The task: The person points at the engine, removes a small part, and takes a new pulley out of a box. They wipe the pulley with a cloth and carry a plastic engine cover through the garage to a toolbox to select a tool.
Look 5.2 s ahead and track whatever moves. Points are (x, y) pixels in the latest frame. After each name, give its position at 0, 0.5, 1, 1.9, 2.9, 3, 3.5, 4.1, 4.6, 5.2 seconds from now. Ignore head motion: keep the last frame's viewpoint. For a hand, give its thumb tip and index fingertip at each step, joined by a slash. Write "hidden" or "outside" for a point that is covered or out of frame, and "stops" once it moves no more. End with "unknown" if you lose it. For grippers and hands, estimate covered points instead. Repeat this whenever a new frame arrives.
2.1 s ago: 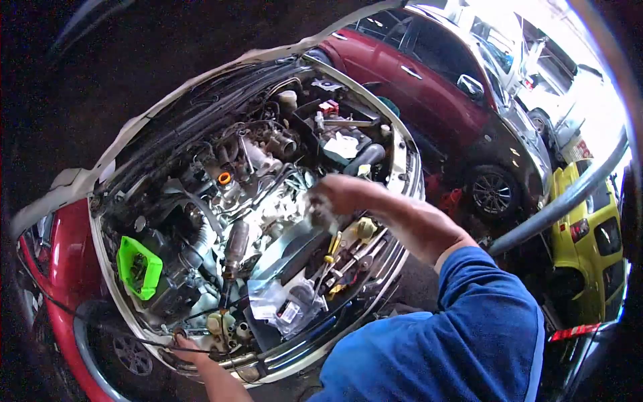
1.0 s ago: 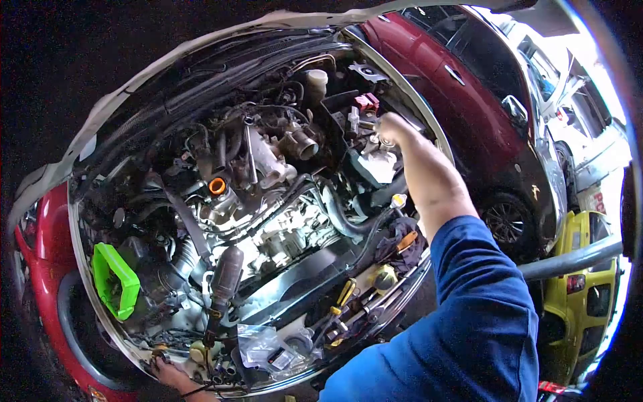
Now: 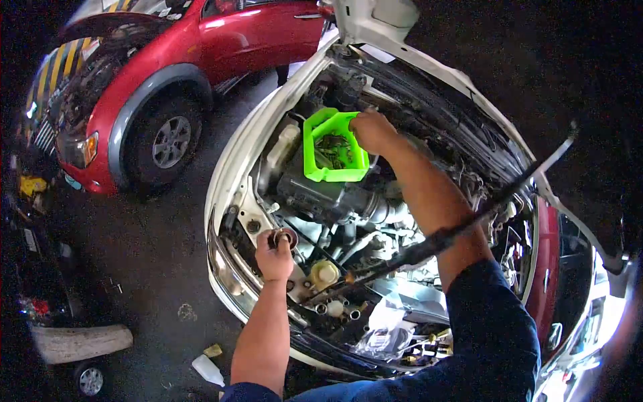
round metal pulley: (284, 239) (285, 240) (285, 240) (248, 310) (415, 368) (426, 370) (418, 376) (336, 389) (325, 385) (341, 357)
left hand: (284, 237)/(274, 231) (285, 239)/(274, 233) (284, 239)/(274, 234) (245, 312)/(244, 297) (409, 374)/(411, 363) (424, 377)/(426, 366) (419, 386)/(418, 375) (341, 395)/(334, 382) (329, 391)/(324, 381) (343, 364)/(342, 351)
right hand: (358, 135)/(355, 129) (349, 135)/(349, 133) (352, 135)/(350, 132) (348, 359)/(351, 344) (422, 378)/(424, 371) (428, 379)/(432, 364) (423, 381)/(419, 372) (380, 334)/(378, 325) (360, 333)/(357, 326) (353, 332)/(351, 326)

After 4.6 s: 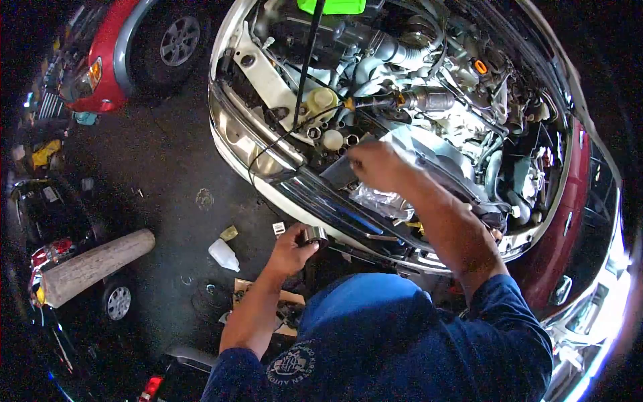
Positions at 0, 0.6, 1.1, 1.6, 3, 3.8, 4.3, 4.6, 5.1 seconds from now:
round metal pulley: (314, 237) (336, 199) (333, 198) (336, 193) (417, 233) (466, 225) (482, 201) (484, 195) (476, 197)
clear plastic parts bag: (387, 186) (398, 168) stops
left hand: (318, 246)/(315, 232) (337, 210)/(338, 191) (336, 207)/(335, 194) (341, 201)/(340, 190) (419, 240)/(427, 228) (457, 232)/(470, 224) (478, 214)/(481, 193) (474, 206)/(485, 189) (472, 209)/(479, 193)
right hand: (358, 164)/(355, 158) (353, 173)/(352, 166) (351, 167)/(349, 158) (354, 170)/(353, 163) (414, 242)/(415, 237) (474, 227)/(458, 215) (487, 211)/(480, 197) (487, 205)/(485, 193) (477, 206)/(475, 197)

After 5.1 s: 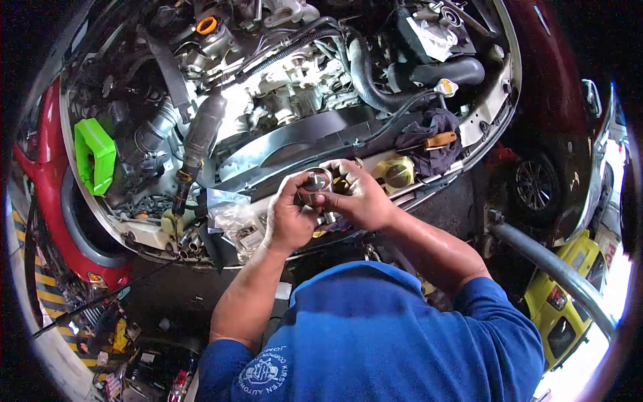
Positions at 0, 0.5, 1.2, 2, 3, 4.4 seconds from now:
round metal pulley: (318, 182) (320, 195) (352, 210) (420, 200) (417, 151) (414, 155)
small metal socket: hidden hidden hidden hidden (362, 201) (190, 274)
left hand: (326, 200)/(314, 176) (327, 209)/(318, 190) (354, 221)/(354, 204) (408, 208)/(430, 169) (363, 212)/(360, 195) (194, 271)/(187, 270)
right hand: (321, 196)/(323, 175) (321, 210)/(324, 187) (355, 218)/(348, 199) (425, 196)/(419, 190) (422, 160)/(425, 150) (417, 157)/(418, 150)

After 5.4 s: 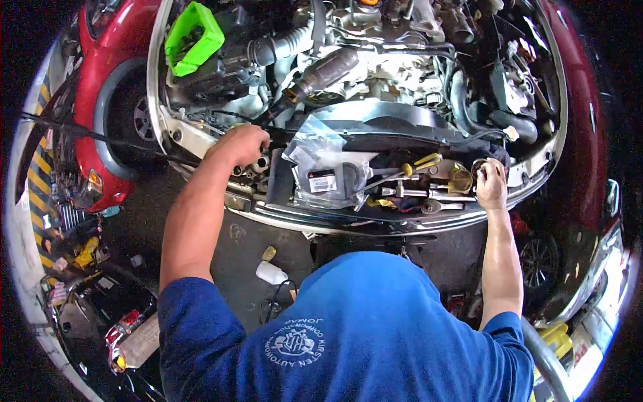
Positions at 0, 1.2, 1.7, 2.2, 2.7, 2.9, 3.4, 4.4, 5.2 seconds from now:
round metal pulley: (482, 168) (481, 165) (448, 184) (447, 175) (447, 174) (447, 175) (435, 183) (309, 319) (318, 367)
left hand: (256, 152)/(265, 144) (239, 190)/(242, 193) (247, 189)/(246, 190) (249, 176)/(241, 180) (252, 175)/(239, 181) (250, 174)/(237, 180) (244, 217)/(249, 216) (360, 370)/(360, 368) (320, 369)/(321, 365)
right hand: (482, 173)/(485, 167) (490, 173)/(493, 165) (449, 187)/(452, 180) (447, 179)/(449, 172) (449, 178)/(449, 172) (450, 178)/(449, 171) (441, 177)/(440, 164) (312, 322)/(304, 320) (322, 367)/(318, 367)

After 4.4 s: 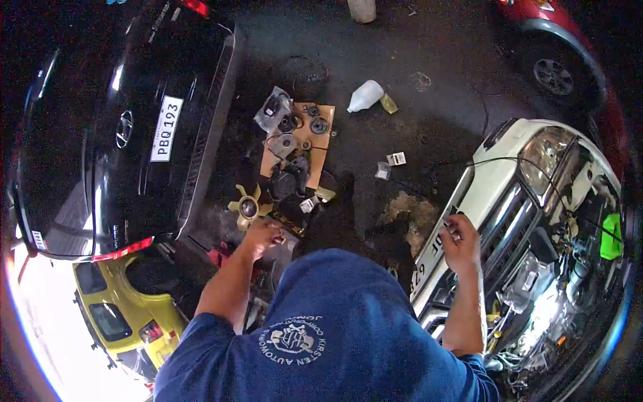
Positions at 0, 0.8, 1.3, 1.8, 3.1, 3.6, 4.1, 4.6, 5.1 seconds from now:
round metal pulley: (453, 230) (274, 147) hidden hidden hidden hidden hidden hidden hidden
black plastic engine cover: (285, 185) (285, 185) (285, 185) (285, 185) (315, 212) (341, 212) (302, 174) (286, 128) (304, 79)
left hand: (283, 229)/(283, 228) (268, 149)/(274, 152) (290, 169)/(289, 172) (318, 193)/(320, 198) (322, 220)/(323, 220) (350, 222)/(351, 223) (310, 190)/(307, 189) (287, 149)/(283, 146) (267, 85)/(266, 85)
right hand: (446, 230)/(450, 219) (272, 154)/(269, 146) (286, 136)/(285, 133) (318, 130)/(319, 128) (333, 144)/(333, 142) (327, 148)/(329, 148) (310, 160)/(309, 160) (293, 117)/(294, 115) (316, 69)/(314, 65)

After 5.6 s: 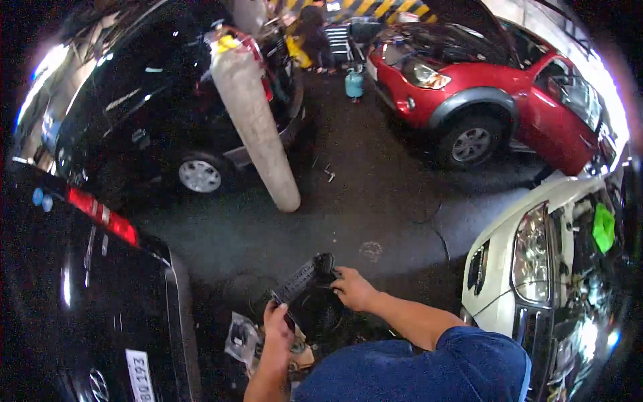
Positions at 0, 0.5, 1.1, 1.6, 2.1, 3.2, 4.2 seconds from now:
black plastic engine cover: (310, 294) (333, 277) (290, 290) (272, 281) (270, 226) (187, 164) (113, 183)
left hand: (286, 306)/(282, 296) (316, 279)/(309, 266) (270, 299)/(265, 286) (249, 290)/(246, 279) (250, 235)/(245, 229) (184, 168)/(180, 173) (111, 182)/(107, 186)
right hand: (337, 289)/(332, 282) (315, 272)/(314, 263) (270, 298)/(265, 284) (250, 283)/(244, 277) (255, 232)/(247, 224) (181, 164)/(177, 164) (108, 182)/(105, 182)

